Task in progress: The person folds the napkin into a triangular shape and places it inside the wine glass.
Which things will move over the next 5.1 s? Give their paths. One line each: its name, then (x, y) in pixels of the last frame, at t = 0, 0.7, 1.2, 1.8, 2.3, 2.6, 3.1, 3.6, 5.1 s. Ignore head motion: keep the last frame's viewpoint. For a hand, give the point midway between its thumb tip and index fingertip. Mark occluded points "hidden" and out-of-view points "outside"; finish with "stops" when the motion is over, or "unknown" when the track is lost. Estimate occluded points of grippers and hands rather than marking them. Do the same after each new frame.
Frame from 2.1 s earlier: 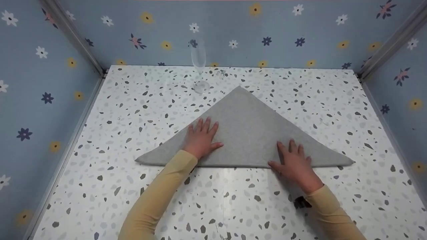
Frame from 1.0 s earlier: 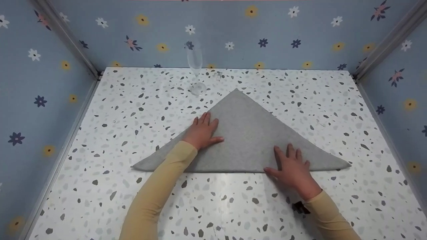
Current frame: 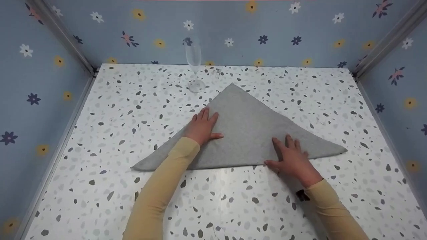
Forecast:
gray cloth napkin: (238, 133) (238, 122) (238, 122) (238, 122) (238, 124) (238, 123) (238, 123) (238, 123) (247, 123)
left hand: (215, 122) (211, 112) (210, 115) (211, 116) (216, 121) (217, 122) (216, 117) (217, 120) (216, 109)
right hand: (265, 146) (263, 127) (232, 133) (234, 134) (243, 131) (246, 128) (226, 139) (228, 139) (235, 152)

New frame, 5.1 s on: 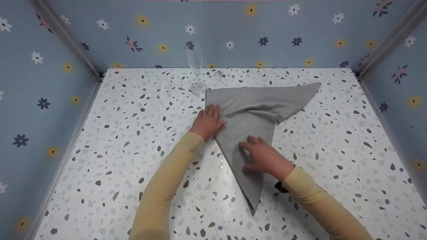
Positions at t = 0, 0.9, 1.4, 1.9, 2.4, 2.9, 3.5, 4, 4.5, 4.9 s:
gray cloth napkin: (248, 124) (248, 123) (248, 126) (247, 127) (248, 126) (248, 126) (245, 126) (240, 129) (237, 133) (239, 133)
left hand: (218, 111) (218, 115) (216, 121) (214, 129) (211, 113) (211, 115) (208, 118) (204, 129) (205, 144) (210, 122)
right hand: (237, 152) (237, 155) (248, 156) (254, 156) (241, 150) (241, 150) (244, 151) (252, 151) (262, 150) (253, 153)

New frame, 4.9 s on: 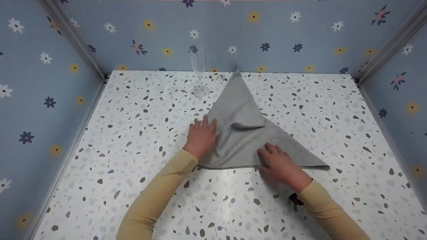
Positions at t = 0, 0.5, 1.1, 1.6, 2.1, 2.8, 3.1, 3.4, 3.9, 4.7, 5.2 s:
gray cloth napkin: (240, 135) (240, 134) (240, 134) (242, 138) (245, 144) (243, 146) (243, 146) (244, 146) (241, 142) (241, 139) (240, 134)
left hand: (212, 123) (221, 113) (220, 115) (219, 121) (217, 136) (206, 120) (209, 118) (208, 120) (195, 122) (202, 133) unknown
right hand: (254, 155) (249, 150) (247, 151) (256, 151) (268, 148) (272, 144) (270, 141) (270, 143) (271, 139) (269, 137) (268, 129)

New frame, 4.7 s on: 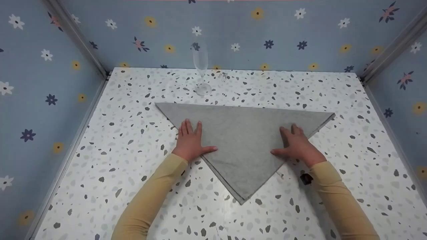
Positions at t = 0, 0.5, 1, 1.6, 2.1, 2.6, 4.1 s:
gray cloth napkin: (243, 139) (243, 133) (242, 132) (242, 133) (242, 133) (242, 128) (241, 129)
right hand: (272, 136) (271, 128) (271, 129) (274, 133) (275, 133) (273, 129) (246, 159)

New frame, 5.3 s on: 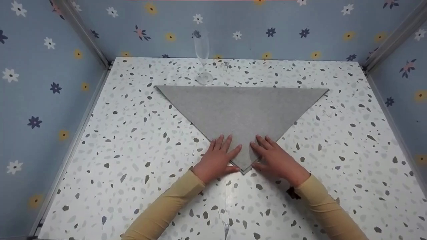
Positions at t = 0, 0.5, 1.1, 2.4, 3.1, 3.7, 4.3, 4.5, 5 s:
left hand: (235, 154) (234, 155) (237, 159) (238, 158) (236, 158) (237, 156) (237, 150) (237, 148) (235, 145)

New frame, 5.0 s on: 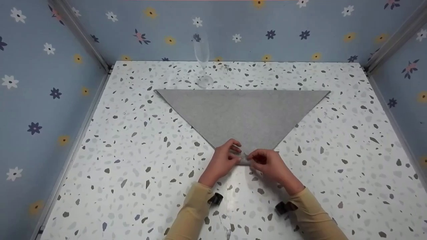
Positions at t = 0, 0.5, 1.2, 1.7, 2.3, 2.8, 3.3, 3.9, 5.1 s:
right hand: (244, 158) (243, 158) (244, 154) (245, 150) (244, 152) (243, 150) (243, 145) (242, 144) (243, 141)

